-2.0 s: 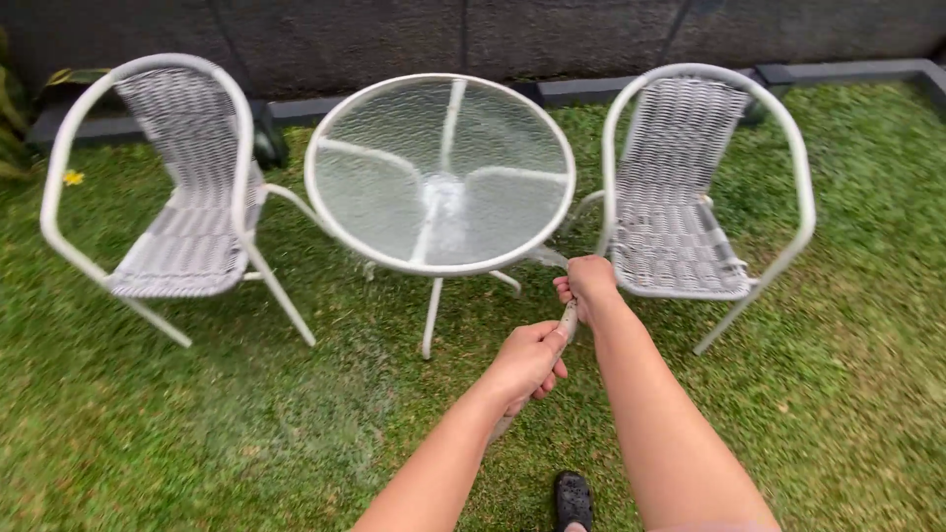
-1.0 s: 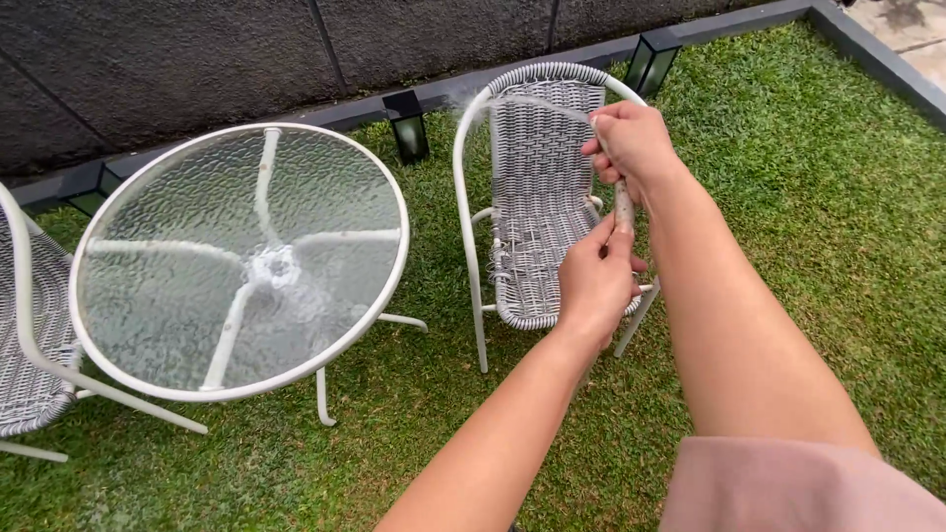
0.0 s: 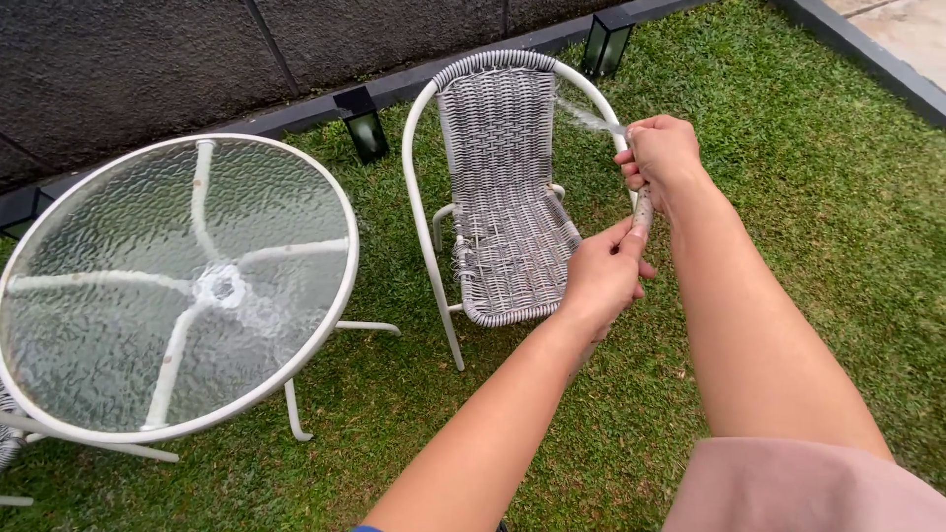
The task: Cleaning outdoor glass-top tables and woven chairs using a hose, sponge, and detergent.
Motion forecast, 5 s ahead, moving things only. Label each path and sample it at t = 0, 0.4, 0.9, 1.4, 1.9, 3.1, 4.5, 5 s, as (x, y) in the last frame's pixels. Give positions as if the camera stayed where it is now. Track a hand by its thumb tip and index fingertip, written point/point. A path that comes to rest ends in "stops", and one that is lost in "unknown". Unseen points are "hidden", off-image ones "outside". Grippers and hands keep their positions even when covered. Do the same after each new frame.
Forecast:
beige garden hose: (643, 211) (631, 419) (597, 485) (530, 519) (468, 524) (533, 433) outside outside
left hand: (644, 226)/(647, 214) (700, 303)/(709, 299) (641, 366)/(653, 371) (546, 388)/(562, 385) (466, 383)/(487, 381) (568, 307)/(585, 311) outside outside
right hand: (636, 128)/(629, 129) (692, 221)/(683, 223) (627, 297)/(618, 297) (525, 313)/(523, 318) (456, 303)/(456, 308) (564, 230)/(558, 231) outside outside

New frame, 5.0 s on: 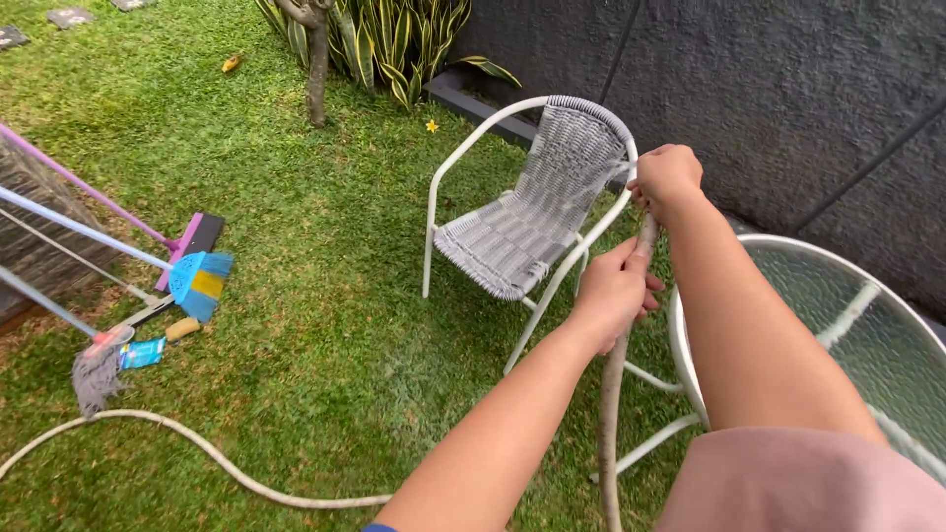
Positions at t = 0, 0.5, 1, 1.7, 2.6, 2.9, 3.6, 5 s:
beige garden hose: (609, 406) (603, 301) (526, 259) (477, 331) (504, 489) (496, 510) (382, 471) (603, 335)
left hand: (646, 248)/(658, 243) (624, 162)/(632, 156) (522, 124)/(538, 121) (476, 214)/(491, 225) (545, 382)/(559, 377) (535, 398)/(553, 395) (409, 347)/(426, 330) (580, 262)/(583, 267)
right hand: (642, 169)/(630, 170) (622, 97)/(615, 95) (514, 94)/(510, 99) (482, 211)/(481, 215) (566, 317)/(561, 320) (552, 341)/(550, 342) (431, 276)/(430, 277) (602, 261)/(597, 260)

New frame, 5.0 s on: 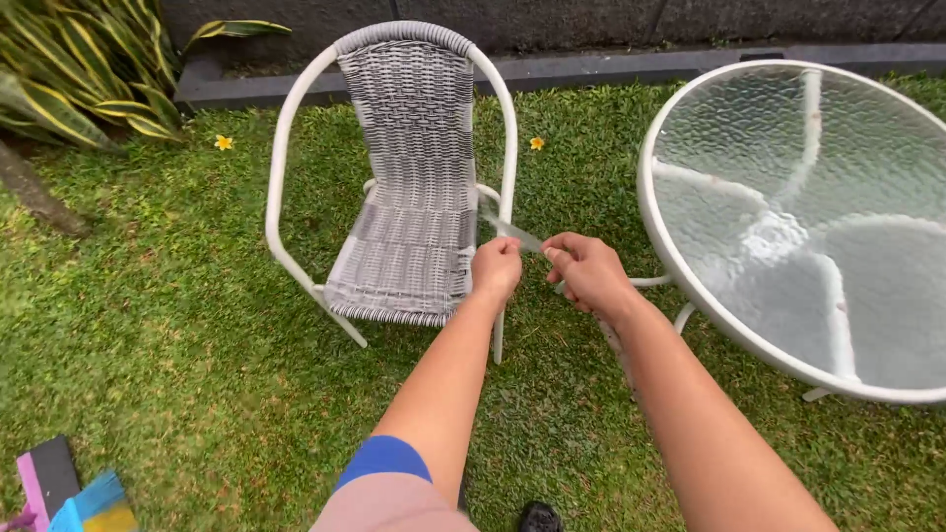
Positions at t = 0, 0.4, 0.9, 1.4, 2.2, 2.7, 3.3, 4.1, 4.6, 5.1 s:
beige garden hose: (615, 347) hidden hidden hidden hidden hidden (721, 450) outside outside outside
gray woven chair with white frame: (411, 214) (412, 208) (331, 180) (292, 189) (301, 176) (315, 178) (415, 192) (425, 207) stops
round glass-top table: (798, 229) (798, 229) (798, 229) (798, 229) (798, 229) (798, 229) (798, 229) (824, 225) (890, 178) (924, 168)
left hand: (513, 244)/(517, 244) (520, 227)/(503, 216) (379, 165)/(368, 173) (245, 191)/(205, 149) (251, 196)/(212, 153) (357, 193)/(343, 175) (521, 248)/(503, 237) (781, 361)/(869, 353) (846, 296)/(940, 282) (898, 286)/outside
right hand: (552, 252)/(542, 250) (531, 225)/(525, 225) (437, 205)/(431, 210) (359, 211)/(355, 215) (348, 158)/(345, 156) (396, 193)/(393, 195) (587, 283)/(585, 279) (872, 439)/(866, 421) (911, 374)/(905, 359) (932, 335)/(931, 323)

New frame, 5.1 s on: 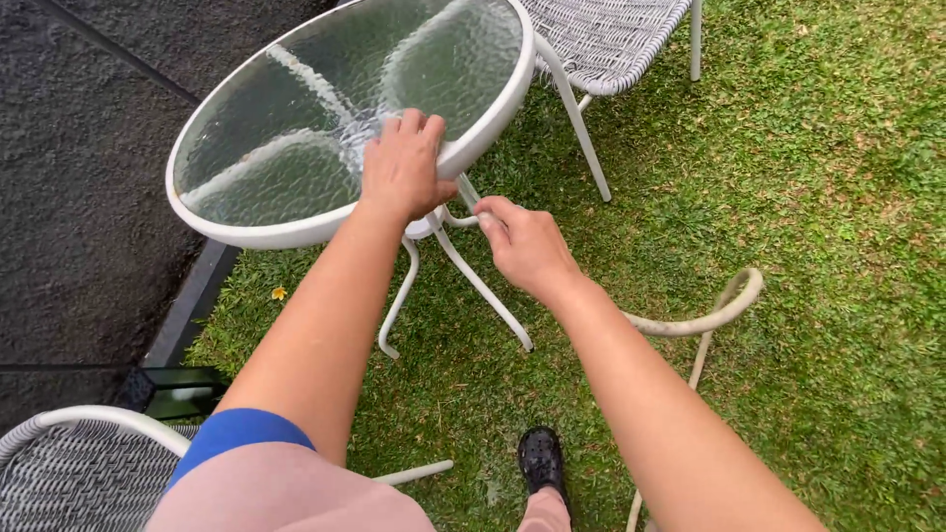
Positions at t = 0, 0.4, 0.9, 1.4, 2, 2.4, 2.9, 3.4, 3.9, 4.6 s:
beige garden hose: (709, 324) (718, 329) (697, 321) (647, 317) (646, 329) (703, 375) (689, 425) (732, 457) (671, 458) outside
round glass-top table: (352, 121) (346, 126) (341, 124) (339, 116) (352, 141) (369, 196) (372, 244) (364, 246) stops
left hand: (451, 194)/(438, 131) (456, 194)/(433, 143) (434, 204)/(427, 159) (401, 216)/(363, 180) (356, 219)/(344, 232) (370, 296)/(389, 279) (384, 329)/(407, 304) (398, 390)/(430, 355) (462, 358)/(469, 341) (294, 299)/(310, 286)
right hand: (484, 221)/(478, 208) (487, 250)/(480, 244) (467, 254)/(460, 242) (434, 243)/(425, 226) (442, 264)/(435, 246) (461, 317)/(453, 302) (469, 365)/(462, 346) (510, 381)/(506, 365) (476, 428)/(462, 408) (299, 384)/(296, 367)

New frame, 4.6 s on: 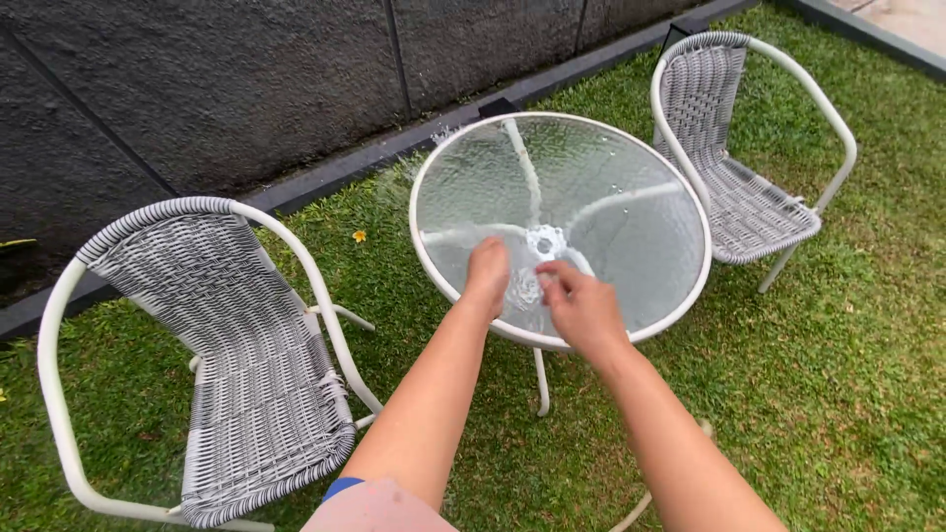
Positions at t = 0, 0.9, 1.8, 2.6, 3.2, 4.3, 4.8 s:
beige garden hose: (636, 513) outside (856, 254) (906, 258) (865, 242) (884, 282) (871, 302)
gray woven chair with white frame: (732, 177) (732, 177) (723, 157) (794, 135) (814, 120) (834, 132) (828, 132)
left hand: (497, 245)/(509, 244) (797, 219)/(807, 223) (679, 173)/(658, 165) (785, 128)/(773, 132) (857, 155)/(845, 161) (852, 161)/(837, 164) (848, 164)/(832, 168)
right hand: (535, 291)/(526, 281) (904, 233)/(886, 224) (795, 163)/(783, 163) (847, 181)/(834, 179) (852, 170)/(847, 174) (887, 201)/(881, 201) (854, 218)/(846, 219)

